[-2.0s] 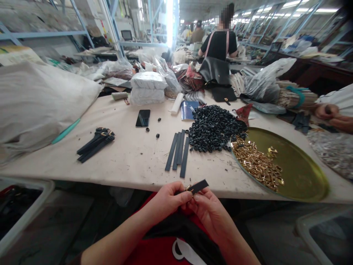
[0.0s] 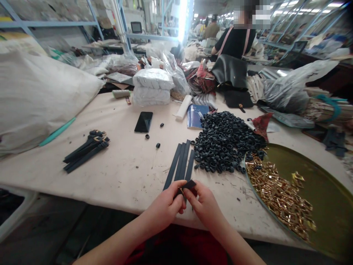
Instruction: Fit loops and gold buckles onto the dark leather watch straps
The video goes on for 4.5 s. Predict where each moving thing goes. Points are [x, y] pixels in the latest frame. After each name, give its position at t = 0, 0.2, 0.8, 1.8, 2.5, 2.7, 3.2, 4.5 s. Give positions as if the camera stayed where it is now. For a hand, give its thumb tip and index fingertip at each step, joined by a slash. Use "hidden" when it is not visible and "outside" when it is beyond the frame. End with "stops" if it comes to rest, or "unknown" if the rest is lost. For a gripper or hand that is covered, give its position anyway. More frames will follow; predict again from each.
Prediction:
dark leather watch strap: [182, 188] [180, 190] [166, 201] [185, 216] [185, 224] [183, 231] [186, 257] [189, 255]
gold buckle: [181, 190] hidden hidden hidden hidden [200, 247] hidden hidden
small black keeper loop: hidden hidden [193, 180] [193, 216] [197, 231] [194, 240] [190, 256] [193, 256]
left hand: [183, 197]/[189, 185] [179, 196]/[185, 194] [160, 210]/[160, 218] [189, 221]/[184, 231] [193, 235]/[188, 217] [188, 255]/[183, 247] outside outside
right hand: [184, 189]/[184, 193] [183, 194]/[181, 198] [188, 187]/[191, 191] [194, 217]/[193, 215] [199, 242]/[192, 235] [198, 255]/[196, 257] outside outside

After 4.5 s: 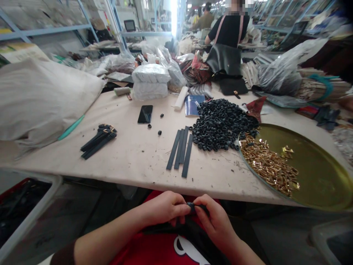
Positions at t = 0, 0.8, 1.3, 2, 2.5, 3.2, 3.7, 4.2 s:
dark leather watch strap: [190, 208] [193, 215] [187, 207] [110, 156] [103, 148] stops
small black keeper loop: [192, 208] [196, 217] [190, 208] [124, 145] [116, 137] stops
dark leather watch strap: [174, 149] [174, 149] [174, 149] [174, 149] [174, 149] [167, 149] [173, 192] [174, 196]
small black keeper loop: hidden hidden hidden hidden hidden hidden [199, 150] [202, 171]
left hand: [189, 210]/[188, 221] [192, 229]/[190, 243] [185, 217]/[181, 225] [118, 144]/[120, 144] [166, 123]/[163, 119] [175, 137]/[173, 138] [187, 175]/[183, 175] [186, 189]/[191, 184]
right hand: [197, 208]/[194, 208] [202, 225]/[196, 219] [193, 209]/[187, 202] [179, 165]/[177, 156] [188, 158]/[183, 156] [193, 158]/[188, 157] [201, 151]/[200, 153] [205, 168]/[202, 165]

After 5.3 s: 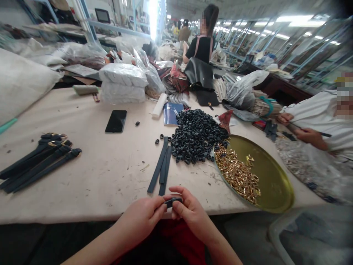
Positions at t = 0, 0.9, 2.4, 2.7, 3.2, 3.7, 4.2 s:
dark leather watch strap: [167, 204] [160, 219] [160, 197] [161, 204] [159, 215] [166, 229] [164, 222]
gold buckle: hidden hidden [173, 204] [175, 209] [183, 207] [167, 244] [165, 226]
left hand: [166, 206]/[168, 214] [172, 226]/[169, 237] [171, 199]/[168, 201] [171, 210]/[170, 212] [166, 221]/[164, 233] [170, 244]/[166, 255] [167, 232]/[162, 241]
right hand: [175, 200]/[172, 193] [233, 179]/[234, 183] [175, 205]/[170, 208] [173, 214]/[172, 206] [185, 211]/[185, 200] [175, 239]/[172, 241] [170, 233]/[173, 234]

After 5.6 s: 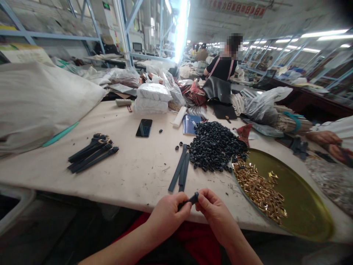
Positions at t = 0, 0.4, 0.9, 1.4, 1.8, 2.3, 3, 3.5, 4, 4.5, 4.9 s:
dark leather watch strap: [183, 204] [186, 212] [185, 220] [181, 213] [185, 212] [182, 216] [190, 234] [174, 215] [111, 160] stops
small black keeper loop: hidden hidden hidden [186, 212] [192, 213] [191, 219] hidden hidden [120, 151] stops
gold buckle: hidden [186, 211] [189, 218] [188, 208] [202, 207] [205, 215] [188, 213] [177, 211] [125, 147] stops
small black keeper loop: [196, 196] [201, 218] [203, 229] [196, 215] [200, 201] [202, 210] hidden hidden hidden hidden hidden
dark leather watch strap: [178, 169] [178, 169] [178, 169] [178, 169] [178, 169] [178, 169] [178, 169] [178, 169] [178, 169] [179, 160] [176, 185]
left hand: [189, 203]/[188, 213] [193, 226]/[189, 238] [198, 243]/[203, 229] [192, 212]/[188, 207] [199, 203]/[197, 205] [194, 215]/[195, 214] [196, 253]/[200, 255] [176, 233]/[182, 209] [175, 160]/[178, 157] [179, 155]/[183, 157] [185, 173]/[189, 167]
right hand: [199, 195]/[199, 201] [205, 220]/[203, 216] [205, 229]/[201, 226] [197, 212]/[191, 211] [200, 199]/[202, 204] [206, 204]/[204, 206] [200, 244]/[199, 246] [185, 227]/[178, 222] [196, 183]/[192, 181] [197, 162]/[197, 163] [207, 157]/[208, 158]

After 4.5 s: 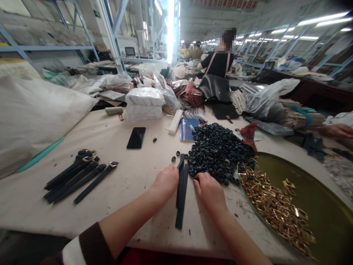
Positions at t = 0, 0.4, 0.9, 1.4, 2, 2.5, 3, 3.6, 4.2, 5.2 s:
dark leather watch strap: [176, 175] [173, 212] [179, 261] [167, 230] outside [188, 239] [186, 235] [184, 256] [181, 243] [170, 172]
small black keeper loop: hidden hidden [214, 222] outside outside [212, 231] [210, 232] outside [195, 255] hidden
left hand: [174, 175]/[179, 177] [179, 207]/[185, 195] outside/[201, 250] [154, 237]/[151, 222] outside [197, 247]/[198, 262] [193, 246]/[193, 262] outside outside/[186, 264] [175, 174]/[173, 179]
right hand: [197, 181]/[197, 183] [208, 174]/[209, 175] [213, 223]/[213, 218] outside outside [210, 233]/[208, 229] [215, 234]/[215, 232] outside/[209, 255] [196, 264]/[192, 253] [199, 201]/[196, 197]

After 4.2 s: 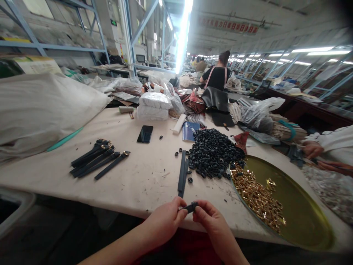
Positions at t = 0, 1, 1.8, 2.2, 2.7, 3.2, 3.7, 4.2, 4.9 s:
dark leather watch strap: [182, 211] [176, 158] [177, 206] [177, 186] [178, 184] [178, 200] [181, 214] [186, 206] [186, 207]
small black keeper loop: [194, 205] hidden [190, 199] hidden hidden hidden hidden hidden hidden
small black keeper loop: [190, 180] [190, 180] [190, 180] [191, 178] [188, 185] [189, 201] [196, 213] [198, 205] [193, 209]
left hand: [187, 210]/[188, 213] [181, 158]/[179, 162] [181, 206]/[179, 214] [179, 186]/[179, 193] [186, 185]/[184, 188] [183, 201]/[183, 205] [194, 215]/[192, 219] [193, 204]/[193, 214] [191, 210]/[190, 218]
right hand: [195, 208]/[192, 207] [197, 179]/[195, 177] [194, 189]/[190, 201] [192, 179]/[193, 180] [190, 183]/[190, 186] [188, 199]/[189, 204] [208, 212]/[201, 221] [204, 208]/[201, 202] [196, 205]/[193, 202]

